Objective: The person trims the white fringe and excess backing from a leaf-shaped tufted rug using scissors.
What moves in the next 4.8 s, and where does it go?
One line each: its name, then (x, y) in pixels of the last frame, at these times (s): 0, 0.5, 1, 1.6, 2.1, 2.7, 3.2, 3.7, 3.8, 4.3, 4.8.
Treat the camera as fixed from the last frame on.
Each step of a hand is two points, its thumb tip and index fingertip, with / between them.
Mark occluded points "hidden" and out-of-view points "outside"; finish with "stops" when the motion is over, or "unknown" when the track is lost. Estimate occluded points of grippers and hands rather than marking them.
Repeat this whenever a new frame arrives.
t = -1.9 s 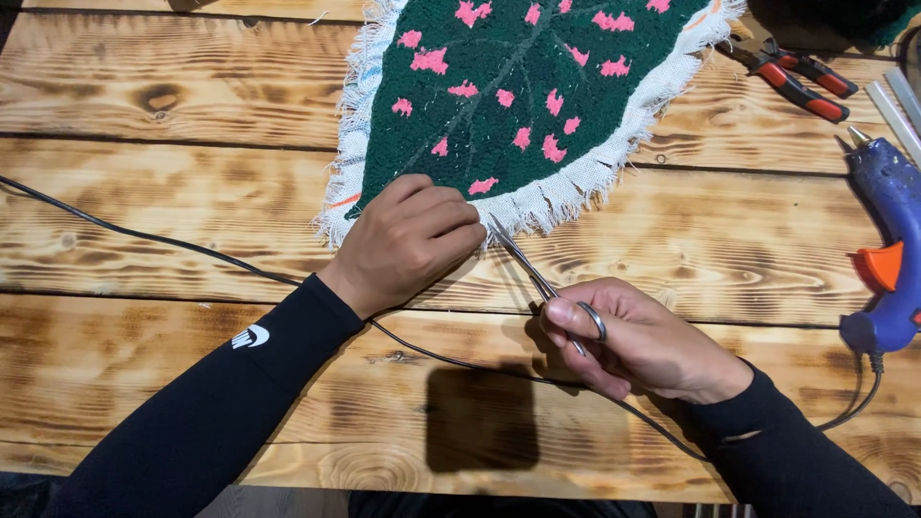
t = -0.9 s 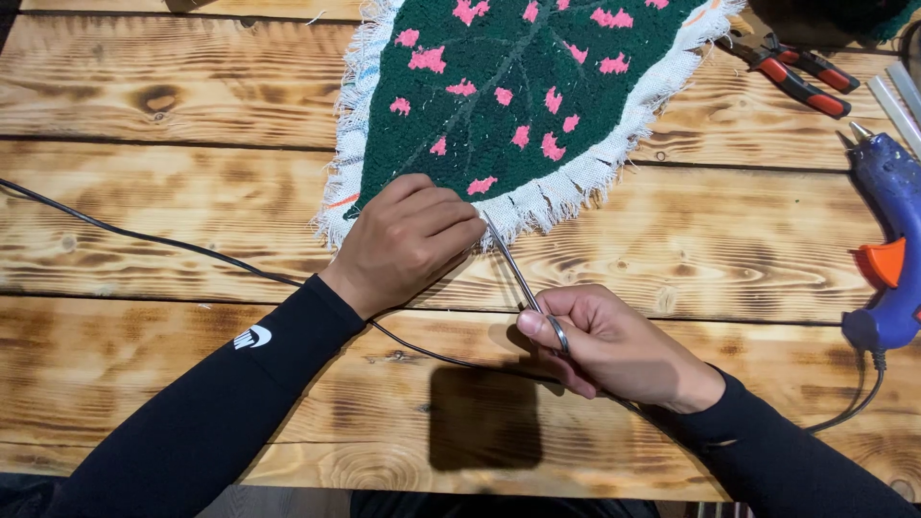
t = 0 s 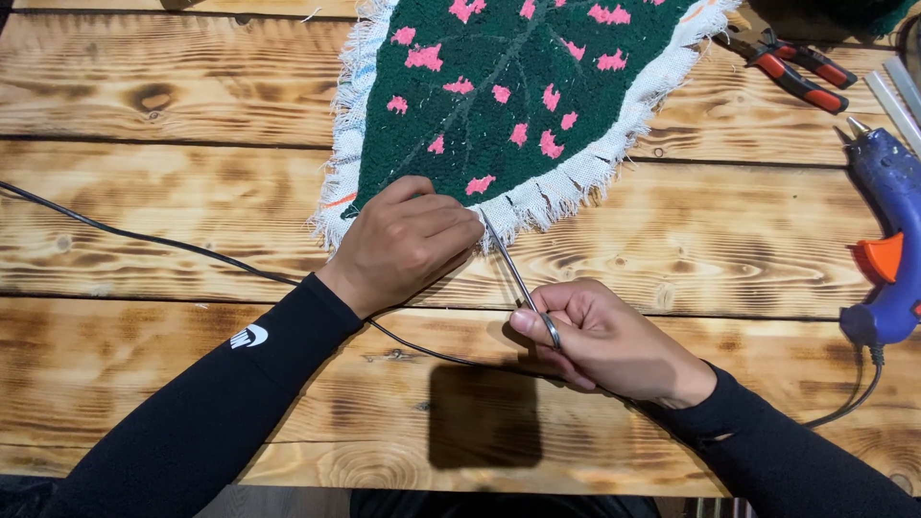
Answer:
silver metal scissors: (524, 288) (526, 285) (525, 283) (523, 286) (524, 284) (542, 295) (539, 301) (510, 291) (506, 289) (502, 288) (492, 290)
left hand: (475, 241)/(476, 230) (477, 245)/(471, 233) (474, 246)/(471, 233) (474, 245)/(463, 239) (474, 244)/(461, 240) (472, 242)/(466, 236) (453, 241)/(453, 219) (445, 226)/(436, 222) (443, 228)/(430, 224) (447, 231)/(435, 229) (445, 237)/(439, 230)
right hand: (519, 314)/(540, 352) (525, 307)/(546, 347) (522, 306)/(538, 343) (517, 309)/(528, 345) (520, 303)/(531, 342) (553, 301)/(580, 349) (553, 318)/(563, 368) (522, 301)/(537, 355) (519, 301)/(531, 351) (512, 298)/(527, 351) (493, 305)/(515, 356)

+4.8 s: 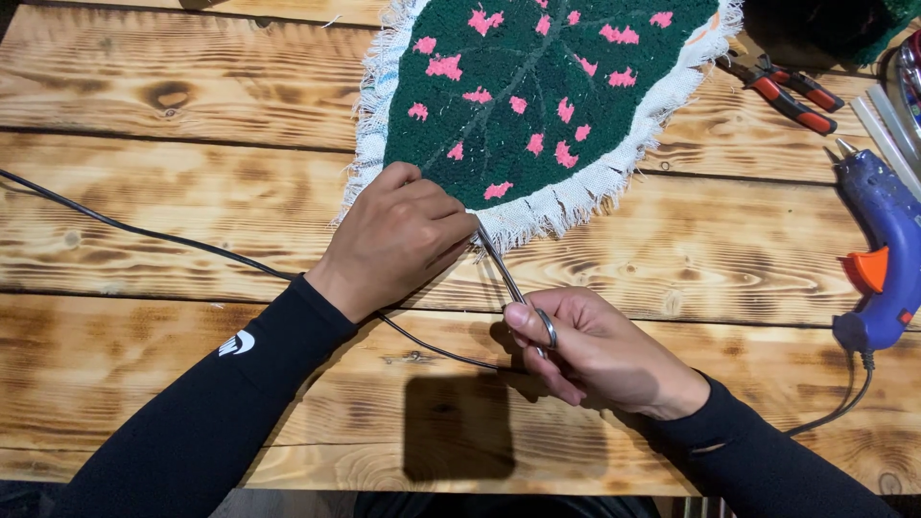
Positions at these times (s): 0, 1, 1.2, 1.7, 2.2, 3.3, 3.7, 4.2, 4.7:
silver metal scissors: (515, 292) (509, 289) (506, 294) (507, 291) (508, 288) (507, 288) (515, 290) (550, 299) (538, 313)
left hand: (469, 239)/(463, 233) (465, 243)/(443, 247) (464, 244)/(444, 246) (462, 245)/(446, 243) (461, 245)/(450, 240) (456, 244)/(448, 238) (458, 240)/(457, 213) (471, 244)/(456, 241) (470, 255)/(461, 237)
right hand: (517, 307)/(537, 357) (505, 302)/(527, 349) (497, 312)/(522, 355) (501, 304)/(523, 348) (506, 301)/(527, 348) (504, 301)/(525, 347) (516, 296)/(537, 349) (557, 312)/(564, 363) (546, 326)/(558, 375)

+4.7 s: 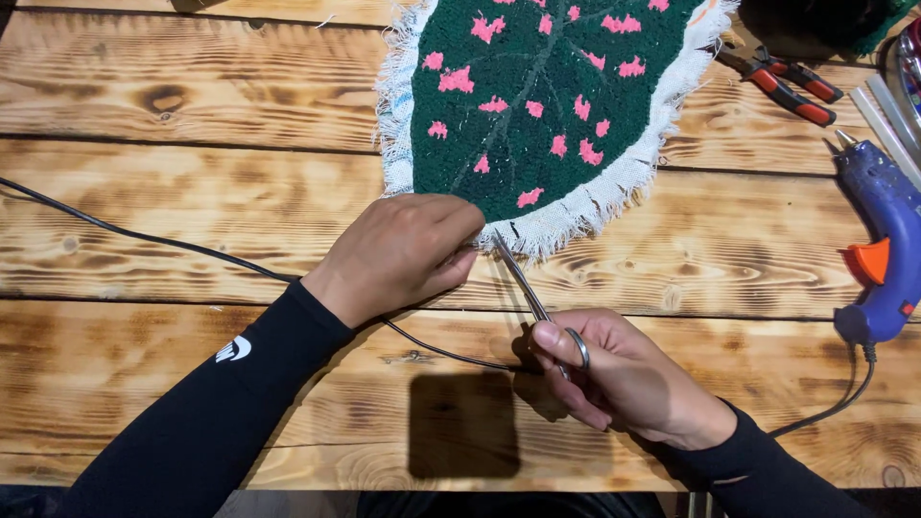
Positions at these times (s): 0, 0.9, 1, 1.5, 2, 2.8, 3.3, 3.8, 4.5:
silver metal scissors: (538, 309) (523, 305) (521, 305) (521, 307) (519, 310) (523, 308) (521, 306) (529, 309) (538, 314)
right hand: (547, 322)/(560, 371) (520, 319)/(542, 366) (518, 320)/(535, 367) (521, 321)/(539, 367) (512, 328)/(526, 370) (526, 323)/(541, 366) (518, 325)/(530, 364) (534, 322)/(554, 372) (545, 330)/(559, 379)

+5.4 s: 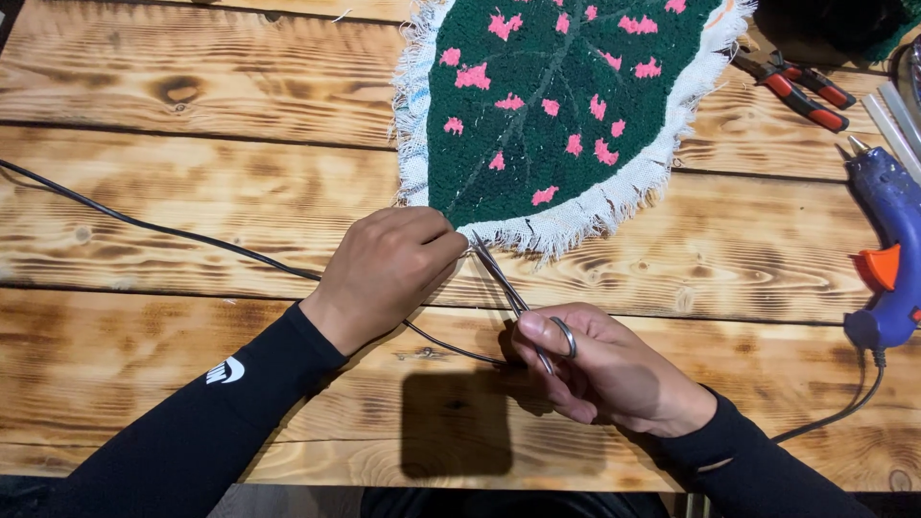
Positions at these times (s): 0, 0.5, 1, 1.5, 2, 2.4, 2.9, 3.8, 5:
silver metal scissors: (521, 305) (519, 308) (507, 306) (500, 311) (500, 311) (499, 308) (504, 309) (524, 315) (503, 313)
left hand: (457, 262)/(446, 254) (454, 264)/(440, 260) (456, 263)/(450, 254) (454, 263)/(435, 259) (453, 261)/(432, 258) (452, 263)/(435, 258) (454, 262)/(441, 254) (449, 266)/(448, 241) (435, 282)/(430, 262)
right hand: (532, 314)/(543, 366) (527, 319)/(541, 368) (508, 323)/(526, 368) (497, 329)/(505, 371) (497, 327)/(511, 373) (495, 321)/(502, 367) (501, 322)/(514, 369) (533, 326)/(552, 370) (510, 328)/(535, 375)

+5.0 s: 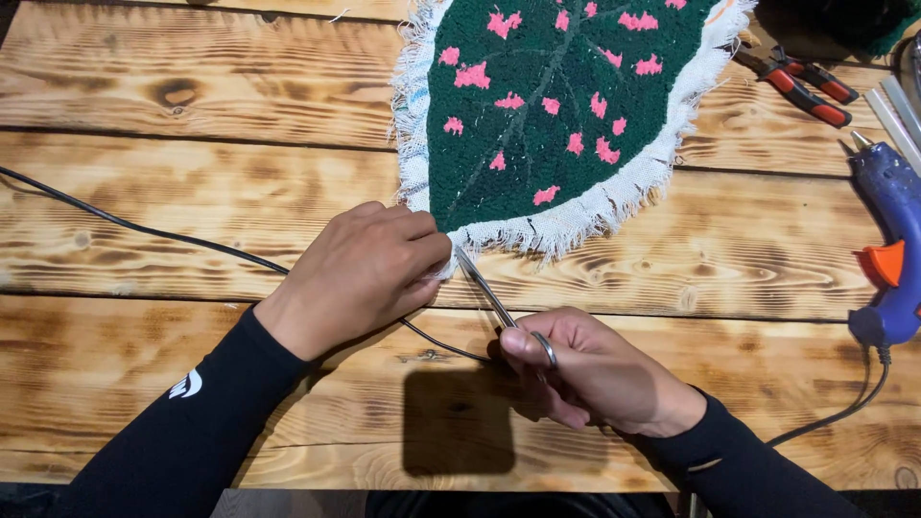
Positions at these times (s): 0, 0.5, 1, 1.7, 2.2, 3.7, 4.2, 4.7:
silver metal scissors: (505, 315) (508, 341) (504, 312) (504, 311) (500, 314) (486, 321) stops
left hand: (436, 285)/(431, 265) (415, 266)/(419, 241) (419, 270)/(421, 245) (428, 278)/(414, 267) (426, 270)/(411, 262) (430, 274)/(406, 272) stops
right hand: (512, 330)/(539, 377) (521, 359)/(554, 395) (518, 326)/(550, 378) (516, 320)/(536, 369) (506, 328)/(531, 375) (487, 336)/(514, 390) (482, 339)/(514, 384) (479, 344)/(508, 387)

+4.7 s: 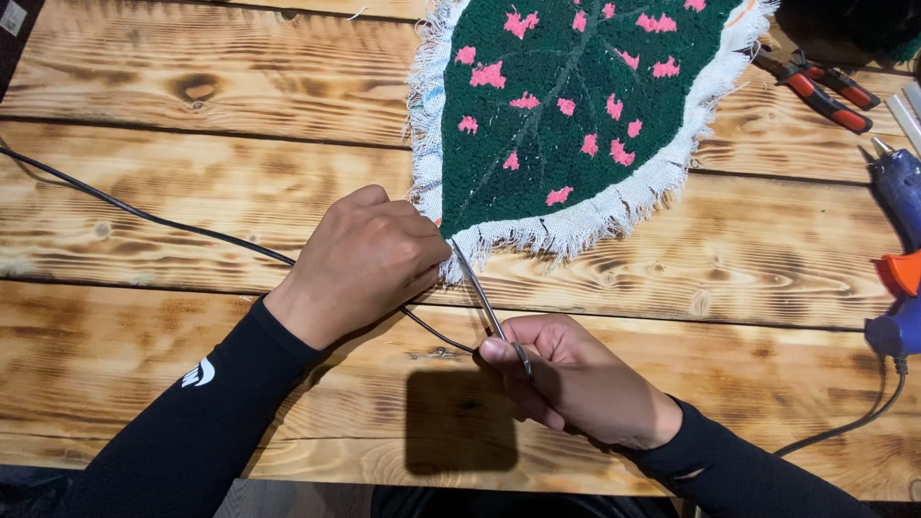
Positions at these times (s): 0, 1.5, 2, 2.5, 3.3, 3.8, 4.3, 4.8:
leaf-shaped green and pink tufted rug with white fringe: (573, 78) (573, 77) (575, 77) (572, 76) (586, 86) (594, 87) (624, 72) (626, 73)
silver metal scissors: (495, 321) (518, 315) (517, 315) (559, 333) (727, 93) (750, 9) (686, 217) (670, 352)
left hand: (440, 269)/(416, 269) (430, 268)/(416, 256) (440, 271)/(445, 256) (451, 262)/(439, 235) (503, 301)/(507, 268) (546, 294)/(574, 267) (572, 290)/(588, 279) (580, 292)/(594, 281)
right hand: (489, 342)/(516, 386) (529, 322)/(550, 375) (530, 321)/(553, 373) (573, 347)/(589, 395) (675, 131)/(693, 148) (703, 55)/(731, 48) (676, 251)/(681, 260) (666, 365)/(684, 410)

